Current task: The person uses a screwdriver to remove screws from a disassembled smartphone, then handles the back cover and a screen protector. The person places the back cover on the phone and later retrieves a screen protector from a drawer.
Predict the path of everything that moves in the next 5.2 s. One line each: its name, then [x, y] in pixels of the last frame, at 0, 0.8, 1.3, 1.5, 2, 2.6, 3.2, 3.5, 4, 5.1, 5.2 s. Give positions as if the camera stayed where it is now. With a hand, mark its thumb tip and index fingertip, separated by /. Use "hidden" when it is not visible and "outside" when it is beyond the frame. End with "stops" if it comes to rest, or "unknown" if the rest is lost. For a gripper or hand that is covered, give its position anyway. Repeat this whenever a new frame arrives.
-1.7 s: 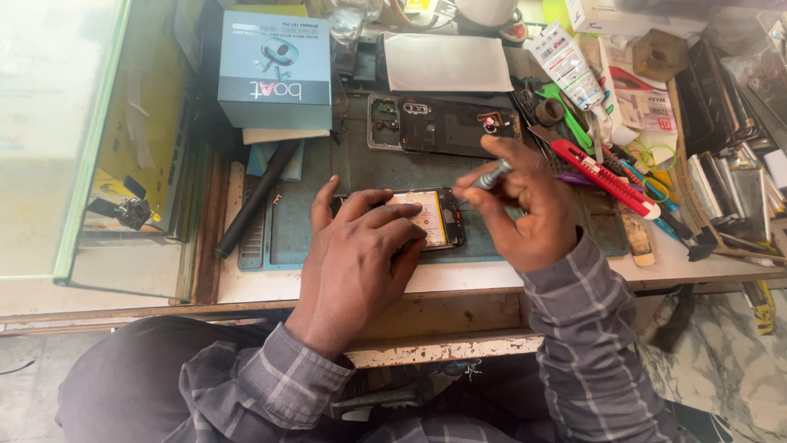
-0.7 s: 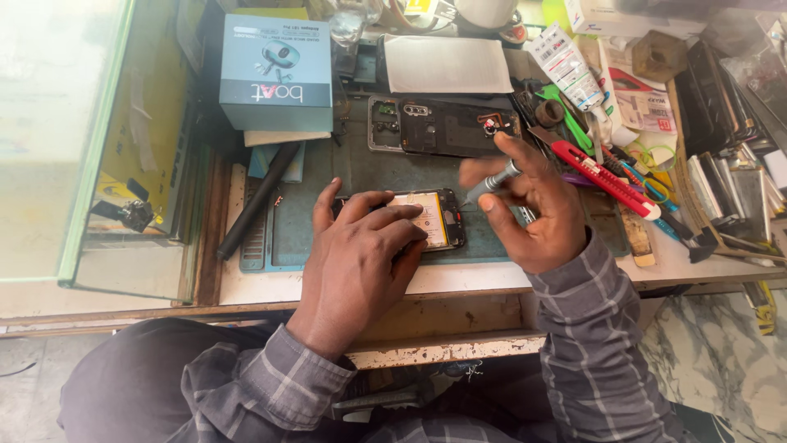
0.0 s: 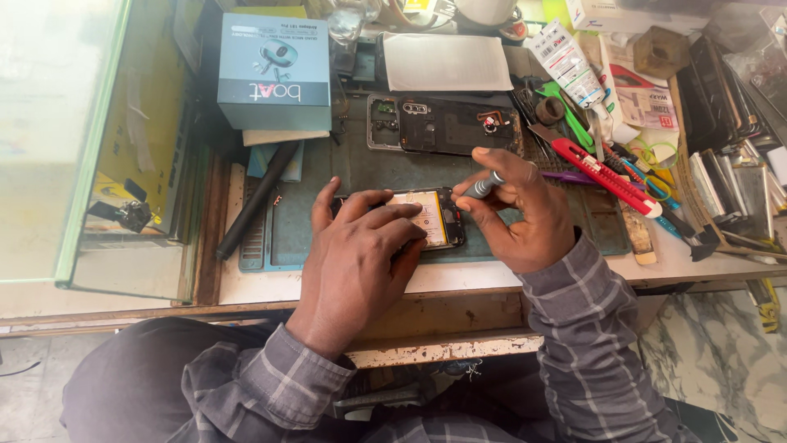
silver precision screwdriver: [483, 187] [469, 207] [486, 186] [485, 184] [491, 179] [506, 200] [490, 219] [480, 226] [508, 201] [506, 181] [505, 181]
opened smartphone with exposed battery: [411, 219] [417, 219] [397, 222] [396, 222] [394, 222] [404, 220] [405, 215] [405, 214] [409, 223] [402, 219] [402, 218]
left hand: [417, 246]/[416, 233] [412, 236]/[413, 230] [334, 194]/[341, 189] [332, 194]/[338, 188] [337, 195]/[344, 192] [408, 233]/[404, 228] [414, 242]/[414, 234] [414, 245]/[415, 238] [423, 250]/[421, 218] [424, 257]/[422, 234] [425, 258]/[420, 230]
right hand: [466, 202]/[481, 149] [453, 214]/[459, 176] [468, 201]/[488, 143] [465, 198]/[485, 142] [461, 196]/[496, 141] [478, 221]/[534, 160] [463, 239]/[511, 188] [455, 247]/[497, 201] [479, 217]/[531, 169] [477, 194]/[518, 140] [476, 192]/[516, 142]

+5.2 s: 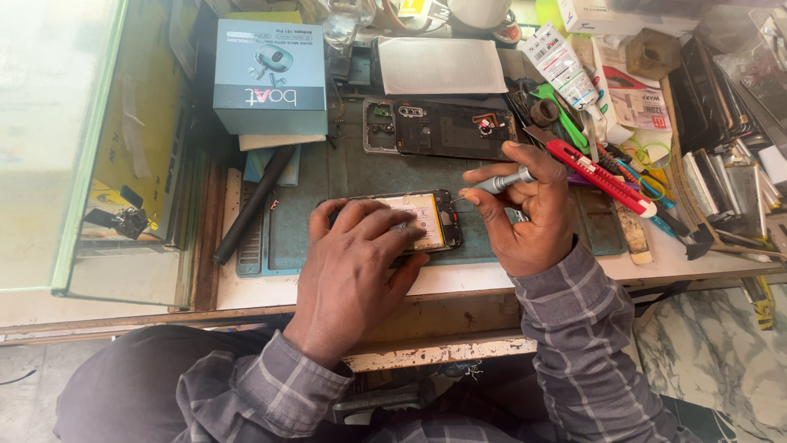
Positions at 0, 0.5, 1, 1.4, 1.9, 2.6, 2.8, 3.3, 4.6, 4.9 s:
silver precision screwdriver: [500, 182] [516, 185] [533, 194] [530, 196] [510, 223] [499, 227] stops
left hand: [422, 260]/[417, 231] [427, 253]/[398, 179] [428, 260]/[410, 180] [429, 260]/[412, 187] [427, 254]/[397, 192] stops
right hand: [472, 193]/[511, 143] [486, 197]/[533, 143] [510, 198]/[564, 152] [504, 200]/[557, 155] [483, 232]/[509, 189] [474, 235]/[498, 195] [468, 241]/[495, 198] [474, 247]/[493, 194] [473, 260]/[493, 202] [467, 263]/[491, 199]

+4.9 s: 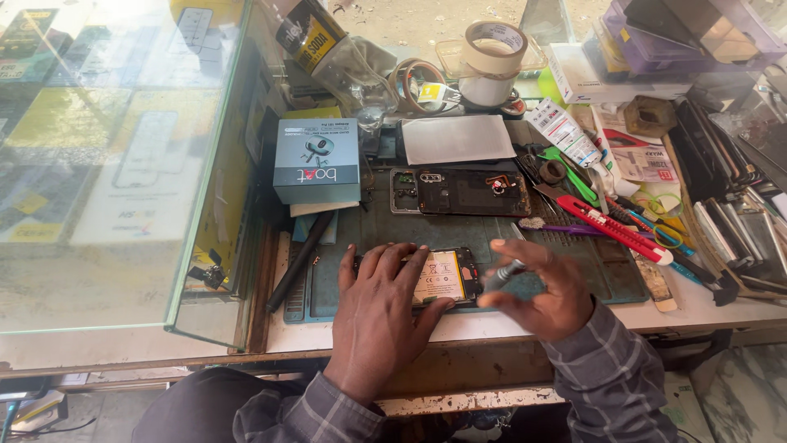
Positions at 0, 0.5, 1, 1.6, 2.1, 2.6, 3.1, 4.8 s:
left hand: [448, 302]/[419, 247] [447, 304]/[417, 250] [449, 307]/[421, 252] [448, 308]/[422, 254] [449, 308]/[421, 256] [449, 308]/[421, 254] outside [238, 224]/[212, 189]
right hand: [485, 305]/[500, 246] [482, 296]/[498, 247] [487, 294]/[495, 241] [484, 293]/[499, 238] [485, 292]/[501, 234] [484, 291]/[501, 233] [490, 291]/[505, 237] [500, 282]/[502, 234]

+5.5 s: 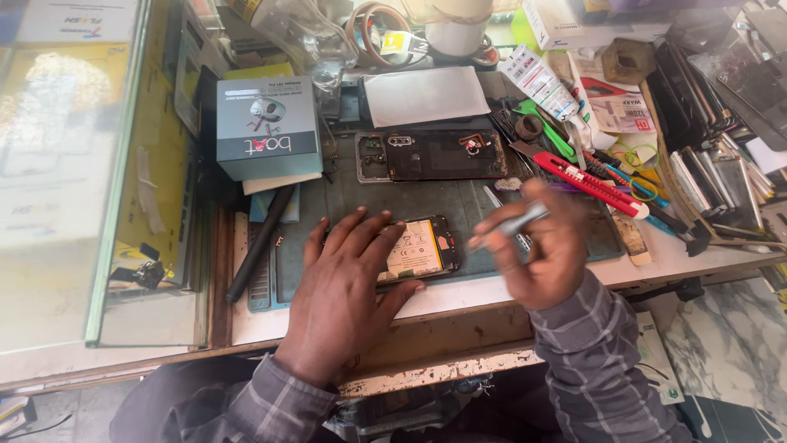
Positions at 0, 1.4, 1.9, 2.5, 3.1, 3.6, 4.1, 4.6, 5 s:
silver precision screwdriver: [514, 223] [523, 126] [506, 130] [504, 123] [509, 118] [440, 200] [418, 202] stops
opened smartphone with exposed battery: [403, 251] [404, 250] [403, 249] [435, 240] [427, 244] [415, 250] stops
small round sensor with copper flex cable: [472, 145] [472, 145] [472, 145] [470, 146] hidden hidden [389, 236] [379, 244] [380, 244]
left hand: [418, 286]/[395, 226] [418, 291]/[412, 215] [424, 286]/[402, 208] [460, 271]/[444, 205] [430, 239]/[415, 197] [397, 240]/[381, 223] [382, 239]/[375, 237] [357, 235]/[349, 242] [362, 224]/[352, 226]
right hand: [497, 238]/[521, 194] [503, 134]/[505, 122] [492, 144]/[501, 133] [485, 131]/[503, 123] [482, 128]/[489, 122] [424, 221]/[421, 211] [399, 221]/[404, 214] [407, 218]/[394, 209] [411, 216]/[396, 204]

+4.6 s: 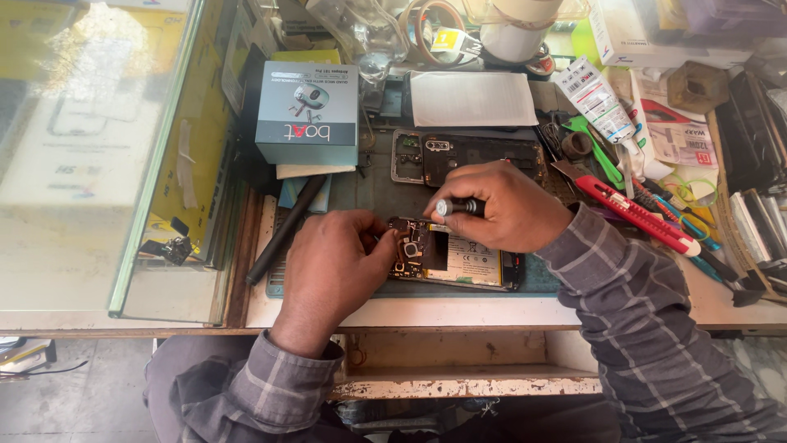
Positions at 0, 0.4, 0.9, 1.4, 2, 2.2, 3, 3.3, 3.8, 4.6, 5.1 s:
silver precision screwdriver: [459, 207] [456, 208] [454, 216] [453, 217] [443, 236] [443, 240] [448, 231] [533, 151] [534, 151] [522, 152] [522, 152]
left hand: [392, 233]/[382, 239] [399, 223]/[388, 223] [405, 226]/[391, 225] [404, 230]/[395, 230] [402, 228]/[392, 233] [403, 226]/[393, 230] [409, 228]/[389, 233] [421, 225]/[384, 237] stops
right hand: [444, 223]/[432, 212] [448, 221]/[434, 207] [449, 229]/[434, 211] [449, 230]/[433, 212] [454, 239]/[438, 225] [454, 241]/[434, 227] [458, 239]/[431, 223] [519, 155]/[501, 142] [513, 162]/[509, 149] [503, 169]/[512, 157] [505, 168]/[517, 157]

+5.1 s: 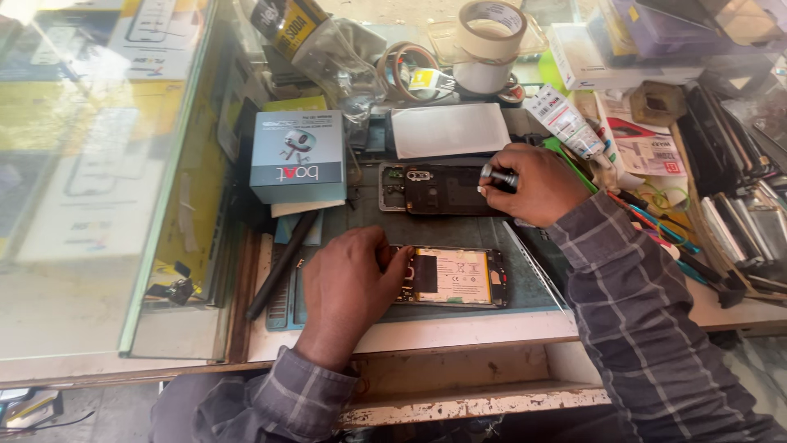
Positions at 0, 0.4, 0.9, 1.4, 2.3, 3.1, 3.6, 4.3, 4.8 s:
silver precision screwdriver: [499, 176] [500, 176] [497, 180] [478, 216] [532, 196] [601, 153] [581, 145] [553, 175] [527, 201]
black phone back cover: [457, 190] [457, 190] [457, 190] [457, 190] [457, 190] [457, 190] [457, 190] [454, 181] [440, 188]
metal tweezers: [534, 263] [534, 263] [534, 263] [534, 263] [534, 263] [595, 187] [578, 185] hidden hidden
left hand: [407, 252]/[379, 266] [405, 252]/[375, 267] [405, 251]/[376, 269] [404, 251]/[376, 268] [401, 251]/[375, 263] [403, 255]/[375, 266] [403, 254]/[376, 264] [399, 250]/[374, 262] [394, 239]/[368, 205]
right hand: [485, 193]/[495, 182] [482, 191]/[485, 177] [480, 197]/[487, 190] [467, 231]/[455, 226] [534, 216]/[520, 189] [580, 162]/[584, 137] [566, 161]/[572, 131] [483, 208]/[487, 200] [485, 218]/[488, 206]

